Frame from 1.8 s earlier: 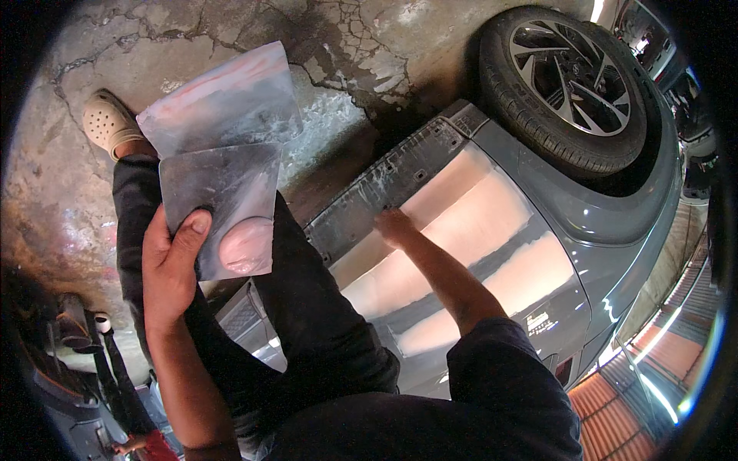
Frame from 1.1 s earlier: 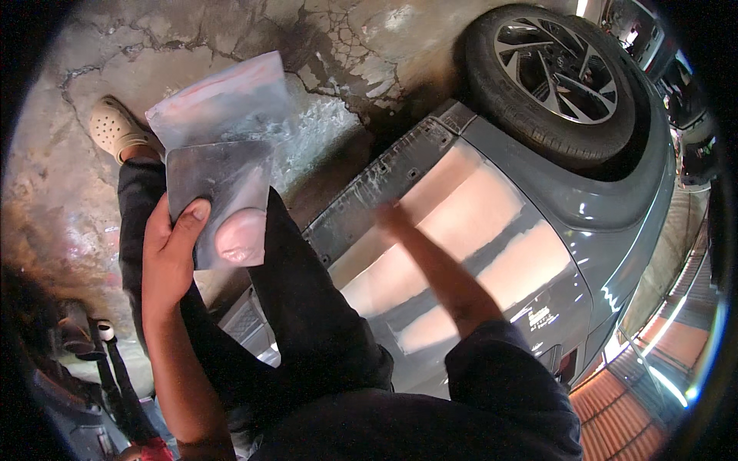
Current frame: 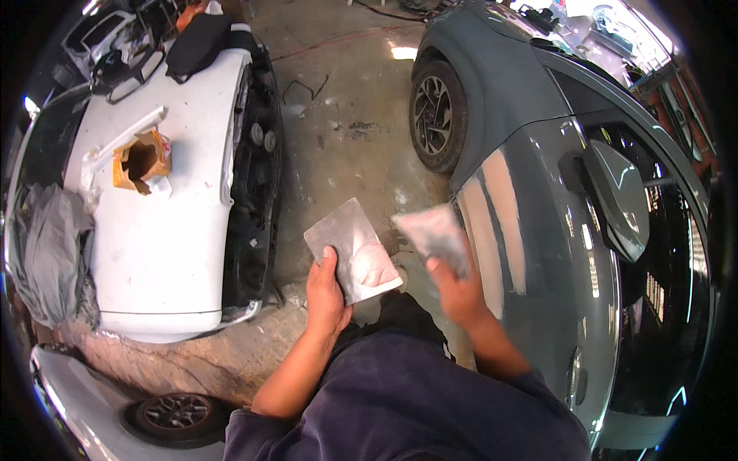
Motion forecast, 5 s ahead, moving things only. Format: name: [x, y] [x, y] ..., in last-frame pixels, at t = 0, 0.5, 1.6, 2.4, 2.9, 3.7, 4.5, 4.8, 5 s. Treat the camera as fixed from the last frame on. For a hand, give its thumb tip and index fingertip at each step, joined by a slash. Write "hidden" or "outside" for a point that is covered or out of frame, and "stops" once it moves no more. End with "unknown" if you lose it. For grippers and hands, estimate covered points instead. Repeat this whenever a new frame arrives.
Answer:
metal plate with pink filler: [353, 250] [392, 281] [358, 286] [356, 273] [360, 307] [363, 293] [485, 361] [489, 416] [494, 454]
gray metal filler spreader: [434, 239] [468, 258] [418, 306] [410, 334] [444, 291] [396, 346] [478, 383] [504, 441] outside
left hand: [327, 247]/[341, 240] [385, 275]/[385, 258] [347, 287]/[346, 266] [351, 287]/[346, 265] [343, 300]/[344, 282] [353, 302]/[351, 278] [483, 347]/[479, 331] [503, 405]/[503, 391] [504, 452]/[505, 442]
right hand: [431, 265]/[432, 234] [475, 283]/[459, 261] [422, 329]/[404, 319] [410, 364]/[396, 355] [446, 310]/[423, 300] [396, 372]/[379, 368] [469, 399]/[478, 381] [500, 448]/[508, 441] outside

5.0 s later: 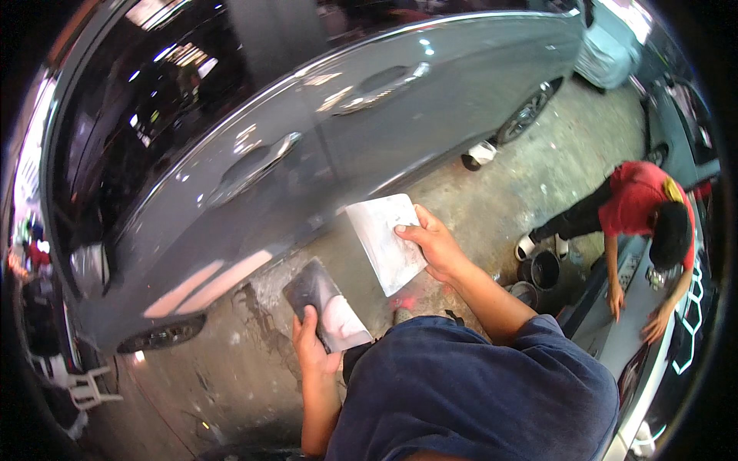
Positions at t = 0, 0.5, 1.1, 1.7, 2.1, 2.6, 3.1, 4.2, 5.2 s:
metal plate with pink filler: [326, 305] [460, 232] [542, 117] [575, 80] [594, 71] [610, 71] [622, 75] [599, 33] [562, 3]
gray metal filler spreader: [387, 242] [497, 178] [566, 148] [589, 83] [602, 100] [615, 139] hidden hidden [565, 14]
left hand: [307, 308]/[310, 291] [456, 214]/[462, 215] [541, 108]/[542, 112] [574, 75]/[574, 78] [592, 65]/[590, 66] [607, 64]/[608, 70] [621, 72]/[622, 76] [598, 31]/[597, 33] [562, 1]/[560, 3]
right hand: [397, 230]/[392, 214] [509, 169]/[502, 159] [571, 142]/[566, 140] [586, 91]/[590, 75] [602, 109]/[601, 95] [616, 144]/[616, 140] [608, 159]/[605, 164] [612, 83]/[610, 85] [567, 14]/[564, 14]

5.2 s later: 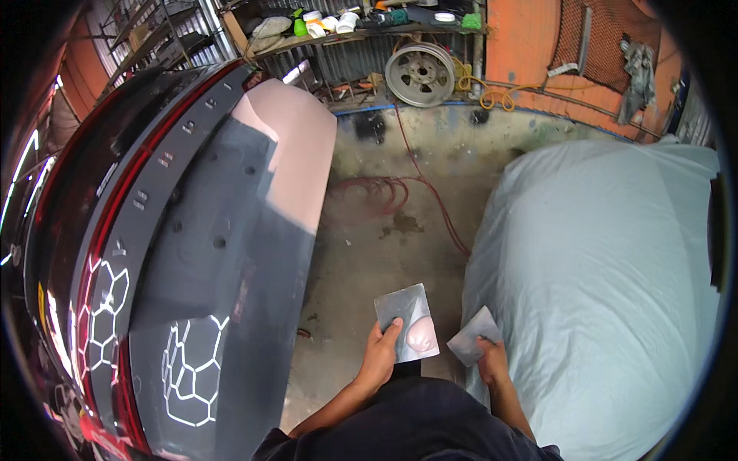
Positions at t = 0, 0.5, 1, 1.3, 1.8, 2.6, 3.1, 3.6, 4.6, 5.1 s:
metal plate with pink filler: [406, 323] [357, 214] [347, 156] [354, 133] [348, 131] [333, 124] [302, 103] [266, 126] [242, 178] [242, 180]
gray metal filler spreader: [474, 337] [427, 215] [382, 140] [379, 117] [365, 118] [354, 97] [336, 90] [340, 105] [293, 125] [293, 125]
left hand: [397, 319]/[402, 315] [348, 211]/[350, 213] [341, 156]/[340, 159] [350, 131]/[348, 136] [344, 129]/[342, 136] [330, 120]/[327, 130] [304, 102]/[292, 108] [266, 120]/[247, 133] [235, 176]/[224, 188] [239, 178]/[222, 191]
right hand: [477, 342]/[477, 330] [434, 220]/[431, 208] [388, 140]/[382, 135] [384, 116]/[378, 113] [372, 120]/[364, 116] [361, 100]/[349, 92] [347, 96]/[335, 93] [347, 99]/[335, 106] [307, 136]/[288, 132] [309, 135]/[291, 132]

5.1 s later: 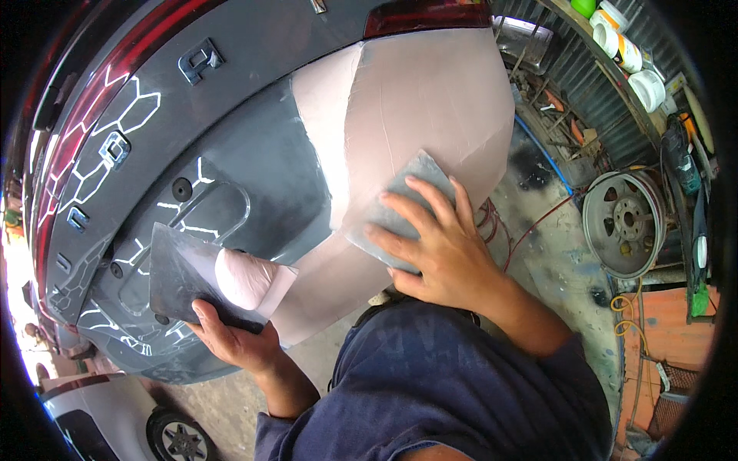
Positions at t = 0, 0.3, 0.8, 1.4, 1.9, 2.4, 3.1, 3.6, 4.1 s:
metal plate with pink filler: [217, 279] [215, 281] [219, 281] [248, 272] [260, 261] [271, 259] [338, 223] [330, 208] [276, 235]
gray metal filler spreader: [406, 212] [417, 227] [392, 224] [420, 216] [386, 163] [414, 231] [482, 223] [424, 237] [413, 95]
left hand: [200, 301]/[177, 284] [189, 311]/[183, 287] [195, 313]/[185, 288] [227, 297]/[206, 274] [238, 291]/[223, 266] [241, 281]/[230, 256] [314, 237]/[297, 209] [308, 242]/[275, 207] [252, 270]/[220, 239]
right hand: [403, 269]/[380, 235] [411, 281]/[388, 247] [390, 282]/[365, 251] [412, 268]/[394, 228] [378, 221]/[360, 171] [402, 284]/[388, 244] [473, 272]/[466, 223] [427, 304]/[405, 264] [396, 146]/[391, 86]

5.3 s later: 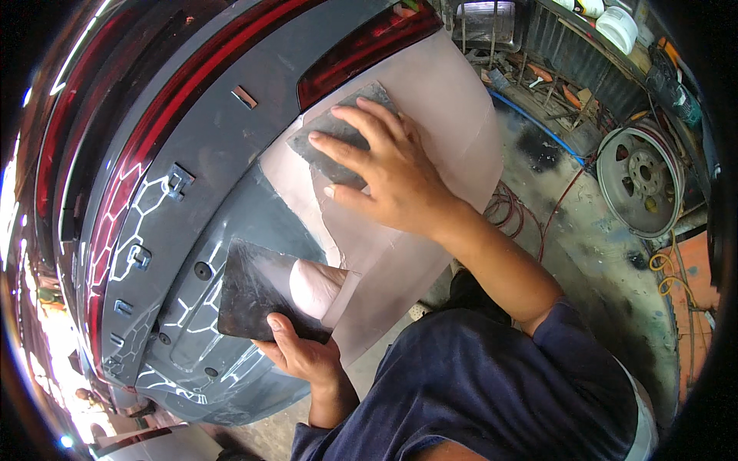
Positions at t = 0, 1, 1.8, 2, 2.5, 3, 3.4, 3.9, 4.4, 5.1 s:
metal plate with pink filler: [284, 290] [324, 241] [296, 248] [241, 267] [254, 294] [258, 298] [266, 302] [266, 300] [267, 296] [244, 313]
gray metal filler spreader: [348, 138] [396, 290] [409, 233] [405, 212] [377, 194] [390, 206] [360, 129] [356, 117] [364, 184] [412, 266]
left hand: [266, 319]/[244, 299] [311, 247]/[311, 226] [290, 263]/[280, 239] [227, 304]/[201, 272] [233, 326]/[217, 298] [234, 328]/[224, 304] [236, 328]/[227, 307] [236, 327]/[228, 304] [238, 324]/[228, 300] [219, 341]/[211, 321]
right hand: [341, 190]/[320, 143] [446, 362]/[386, 316] [442, 293]/[400, 275] [421, 269]/[386, 231] [379, 240]/[350, 203] [387, 255]/[362, 217] [356, 179]/[336, 132] [350, 168]/[330, 125] [366, 232]/[337, 194] [409, 316]/[387, 290]

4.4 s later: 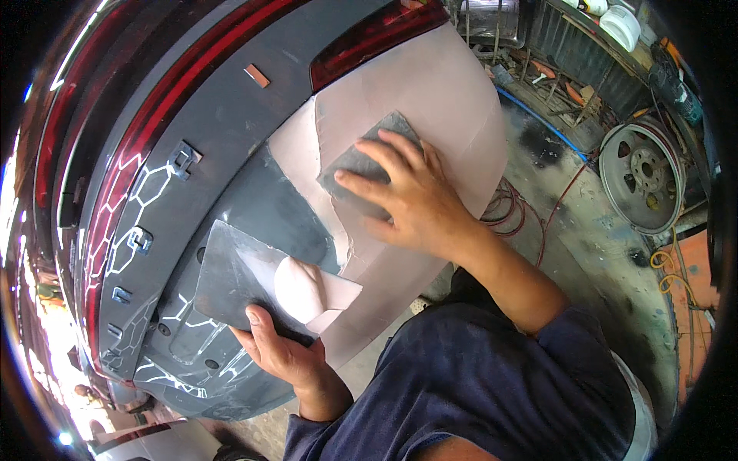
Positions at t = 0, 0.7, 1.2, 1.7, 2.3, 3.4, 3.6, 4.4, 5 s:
metal plate with pink filler: [272, 282] [247, 300] [245, 309] [248, 311] [255, 317] [355, 249] [323, 244] [280, 281] [252, 297]
gray metal filler spreader: [372, 168] [420, 253] [380, 260] [396, 271] [379, 251] [486, 226] [460, 230] [365, 103] [404, 237]
left hand: [242, 311]/[231, 286] [221, 329]/[213, 309] [232, 334]/[204, 318] [221, 341]/[216, 323] [245, 346]/[217, 332] [338, 263]/[323, 239] [308, 270]/[278, 245] [252, 309]/[243, 290] [228, 325]/[226, 311]
right hand: [374, 217]/[345, 178] [416, 305]/[394, 277] [381, 316]/[354, 285] [395, 321]/[372, 293] [382, 306]/[356, 276] [485, 275]/[469, 229] [466, 292]/[446, 245] [366, 147]/[341, 104] [407, 289]/[381, 259]

